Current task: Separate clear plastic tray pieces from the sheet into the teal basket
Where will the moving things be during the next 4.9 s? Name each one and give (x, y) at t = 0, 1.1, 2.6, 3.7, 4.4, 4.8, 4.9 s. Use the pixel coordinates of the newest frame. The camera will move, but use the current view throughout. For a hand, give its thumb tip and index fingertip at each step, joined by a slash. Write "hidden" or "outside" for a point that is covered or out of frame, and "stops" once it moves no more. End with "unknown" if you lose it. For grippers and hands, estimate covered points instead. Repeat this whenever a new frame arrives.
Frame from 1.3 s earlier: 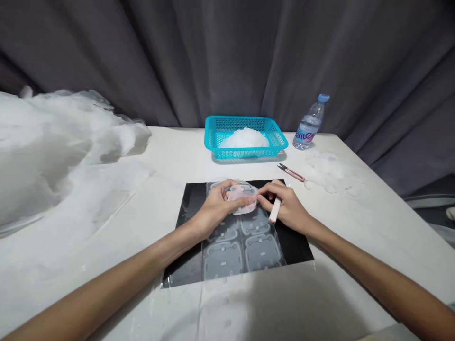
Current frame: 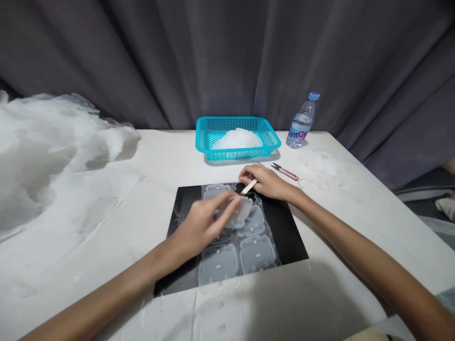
clear plastic tray piece: (238, 212) (235, 202) (235, 201) (229, 203) (220, 210) stops
white craft knife: (250, 187) (272, 184) (265, 185) (264, 185) (259, 188) (259, 186) (257, 189)
left hand: (240, 207)/(242, 210) (230, 189)/(235, 195) (231, 218)/(227, 188) (235, 222)/(227, 179) (236, 232)/(226, 186) (235, 227)/(223, 190) (234, 227)/(223, 190)
right hand: (242, 178)/(243, 180) (245, 191)/(246, 189) (244, 192)/(243, 192) (240, 194)/(240, 195) (232, 201)/(231, 201) (232, 193)/(230, 201) (231, 202)/(233, 204)

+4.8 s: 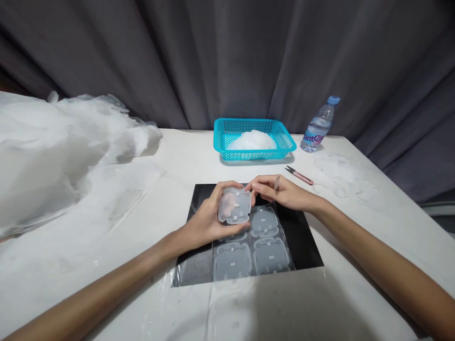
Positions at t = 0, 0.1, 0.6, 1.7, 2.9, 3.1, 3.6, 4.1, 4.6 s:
clear plastic tray piece: (235, 206) (234, 205) (237, 205) (245, 192) (250, 195) (250, 196) (250, 185) (256, 136) hidden
white craft knife: (276, 185) (274, 188) (281, 199) (279, 189) (280, 180) (280, 179) (283, 168) (287, 130) (266, 206)
left hand: (250, 225)/(240, 187) (249, 224)/(240, 187) (247, 219)/(240, 185) (244, 209)/(242, 192) (239, 205)/(239, 191) (238, 202)/(240, 197) (238, 195)/(237, 188) (226, 217)/(233, 203) (233, 224)/(232, 202)
right hand: (250, 190)/(246, 198) (248, 199)/(249, 201) (251, 199)/(250, 197) (256, 186)/(257, 186) (255, 188)/(256, 189) (255, 188)/(254, 191) (256, 172)/(258, 174) (272, 113)/(262, 135) (241, 211)/(240, 209)

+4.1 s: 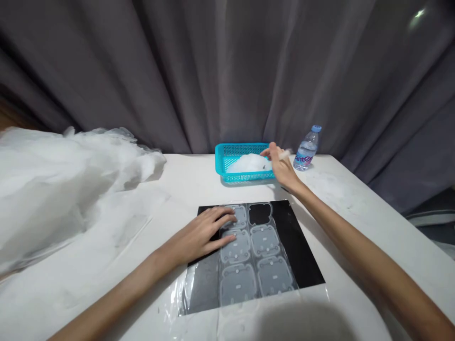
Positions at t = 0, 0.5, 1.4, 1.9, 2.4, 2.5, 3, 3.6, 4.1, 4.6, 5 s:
clear plastic tray piece: (237, 215) (237, 215) (237, 215) (237, 215) (237, 215) (237, 215) (237, 215) (254, 182) (232, 225) (234, 234) (239, 232)
white craft knife: (282, 155) (269, 224) (264, 231) (269, 231) (270, 227) (270, 228) (264, 240) (283, 178) (280, 213) (254, 225) (254, 213)
left hand: (232, 237)/(238, 223) (238, 244)/(236, 222) (240, 244)/(235, 219) (240, 243)/(236, 219) (239, 243)/(235, 221) (239, 243)/(235, 220) (239, 236)/(236, 219) (239, 236)/(232, 195) (241, 210)/(246, 220) (246, 229)/(240, 226) (245, 223)/(245, 225)
right hand: (269, 143)/(261, 159) (246, 230)/(245, 229) (245, 233)/(242, 236) (251, 232)/(248, 236) (250, 232)/(247, 234) (250, 233)/(247, 235) (242, 234)/(235, 229) (260, 173)/(261, 181) (250, 212)/(236, 214) (234, 222)/(237, 216) (240, 215)/(240, 219)

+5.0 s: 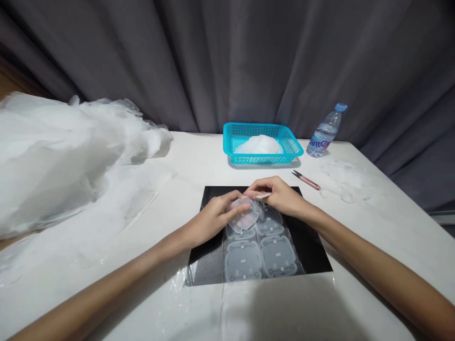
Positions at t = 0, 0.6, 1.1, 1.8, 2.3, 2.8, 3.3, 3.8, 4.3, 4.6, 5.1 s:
clear plastic tray piece: (243, 214) (254, 229) (247, 210) (253, 205) (252, 205) (253, 206) (253, 206) (253, 202) (252, 230) (252, 225) (258, 224)
white craft knife: (261, 196) (258, 203) (284, 196) (291, 208) (289, 209) (287, 208) (282, 194) (288, 199) (282, 205) (277, 195) (282, 198)
left hand: (252, 205)/(251, 207) (251, 231)/(260, 233) (246, 198)/(247, 201) (247, 207)/(249, 204) (243, 205)/(248, 203) (246, 205)/(247, 202) (248, 202)/(252, 193) (251, 201)/(253, 191) (265, 229)/(258, 216) (264, 219)/(256, 217) (263, 222)/(255, 218)
right hand: (246, 197)/(246, 200) (254, 191)/(250, 193) (262, 200)/(258, 198) (269, 203)/(270, 203) (268, 204)/(269, 204) (265, 200)/(261, 198) (264, 193)/(261, 194) (271, 207)/(253, 187) (259, 208)/(248, 193) (272, 203)/(274, 192) (303, 179)/(303, 180)

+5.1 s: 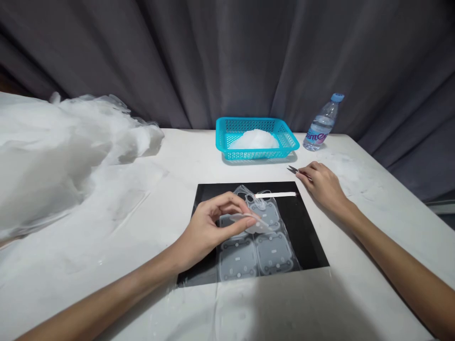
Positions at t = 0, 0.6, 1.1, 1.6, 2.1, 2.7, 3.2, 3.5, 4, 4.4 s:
clear plastic tray piece: (250, 223) (254, 222) (255, 222) (254, 225) (254, 226) (256, 226) stops
pink thread snips: (300, 174) (282, 201) (273, 216) (272, 219) (272, 220) (295, 183) (285, 214) (284, 220) (278, 224) (278, 223)
left hand: (255, 220)/(247, 217) (253, 221)/(249, 216) (253, 223)/(251, 220) (253, 227)/(252, 226) (254, 228)/(253, 228) (252, 225)/(252, 224) (251, 227)/(254, 226) (251, 231)/(255, 228) (252, 233)/(256, 232) (252, 235)/(256, 232)
right hand: (298, 174)/(299, 175) (280, 206)/(272, 203) (275, 222)/(258, 209) (274, 225)/(257, 211) (273, 226)/(257, 213) (293, 185)/(283, 190) (282, 220)/(265, 210) (279, 225)/(261, 215) (276, 229)/(259, 219) (277, 229)/(259, 218)

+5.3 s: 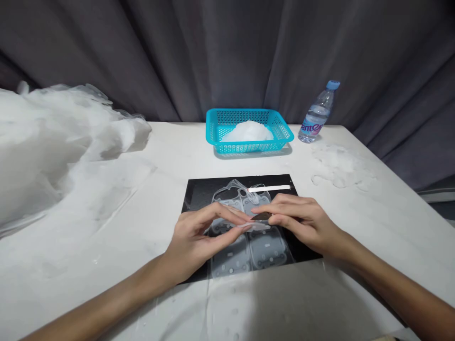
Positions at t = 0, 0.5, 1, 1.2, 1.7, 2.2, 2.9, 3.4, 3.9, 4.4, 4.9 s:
clear plastic tray piece: (250, 225) (249, 226) (250, 226) (250, 227) (249, 227) (248, 227) (251, 227) (247, 226) (249, 225) (247, 223) (252, 214)
pink thread snips: (267, 217) (265, 220) (265, 220) (264, 220) (263, 221) (262, 220) (265, 218) (297, 168) (297, 165) stops
left hand: (245, 231)/(246, 229) (244, 231)/(246, 229) (243, 231)/(246, 229) (243, 232)/(246, 229) (243, 232)/(246, 229) (243, 231)/(246, 230) (243, 232)/(246, 230) (246, 229)/(253, 218) (246, 226)/(247, 218) (246, 215)/(238, 214) (241, 203)/(235, 200)
right hand: (269, 220)/(251, 215) (269, 225)/(251, 217) (269, 224)/(252, 222) (268, 225)/(251, 218) (267, 225)/(250, 220) (267, 223)/(251, 225) (270, 224)/(251, 214) (294, 166)/(290, 165) (294, 166)/(291, 160) (290, 169)/(281, 171) (260, 207)/(260, 209)

